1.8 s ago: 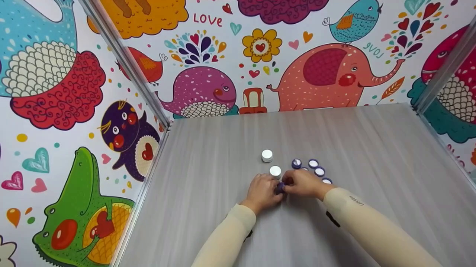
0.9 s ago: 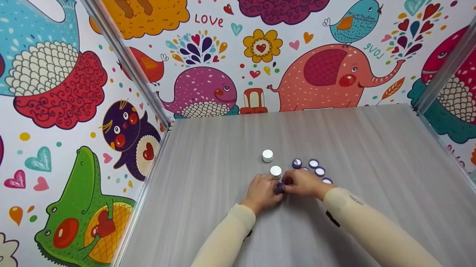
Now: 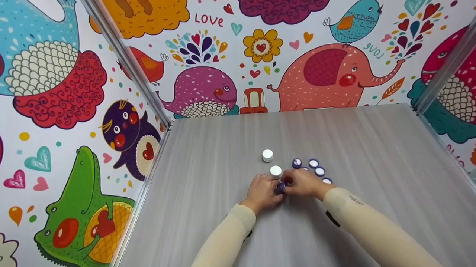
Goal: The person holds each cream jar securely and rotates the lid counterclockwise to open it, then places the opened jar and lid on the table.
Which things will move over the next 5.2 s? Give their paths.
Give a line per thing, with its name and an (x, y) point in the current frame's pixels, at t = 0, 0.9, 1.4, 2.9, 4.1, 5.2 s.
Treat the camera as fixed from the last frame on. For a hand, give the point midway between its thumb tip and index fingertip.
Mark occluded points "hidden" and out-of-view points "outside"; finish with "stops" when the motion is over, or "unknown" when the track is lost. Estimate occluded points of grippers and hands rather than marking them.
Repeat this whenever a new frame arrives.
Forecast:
right hand: (283, 189) (285, 187) (289, 188) (290, 192) stops

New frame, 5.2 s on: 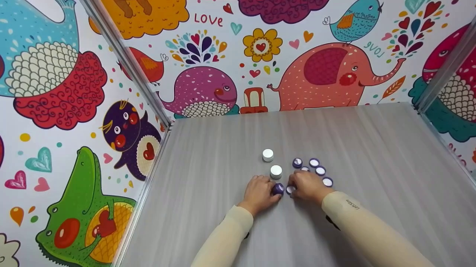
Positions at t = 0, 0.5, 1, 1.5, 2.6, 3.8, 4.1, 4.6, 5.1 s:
left hand: (277, 193) (277, 194) (277, 194) (278, 194) (278, 194) (270, 192) (263, 183) (270, 177) (274, 178)

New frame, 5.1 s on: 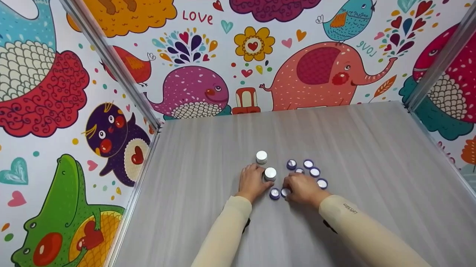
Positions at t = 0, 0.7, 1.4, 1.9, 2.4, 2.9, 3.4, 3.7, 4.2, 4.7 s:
right hand: (287, 197) (287, 196) (286, 196) (286, 195) (281, 180) (272, 177) stops

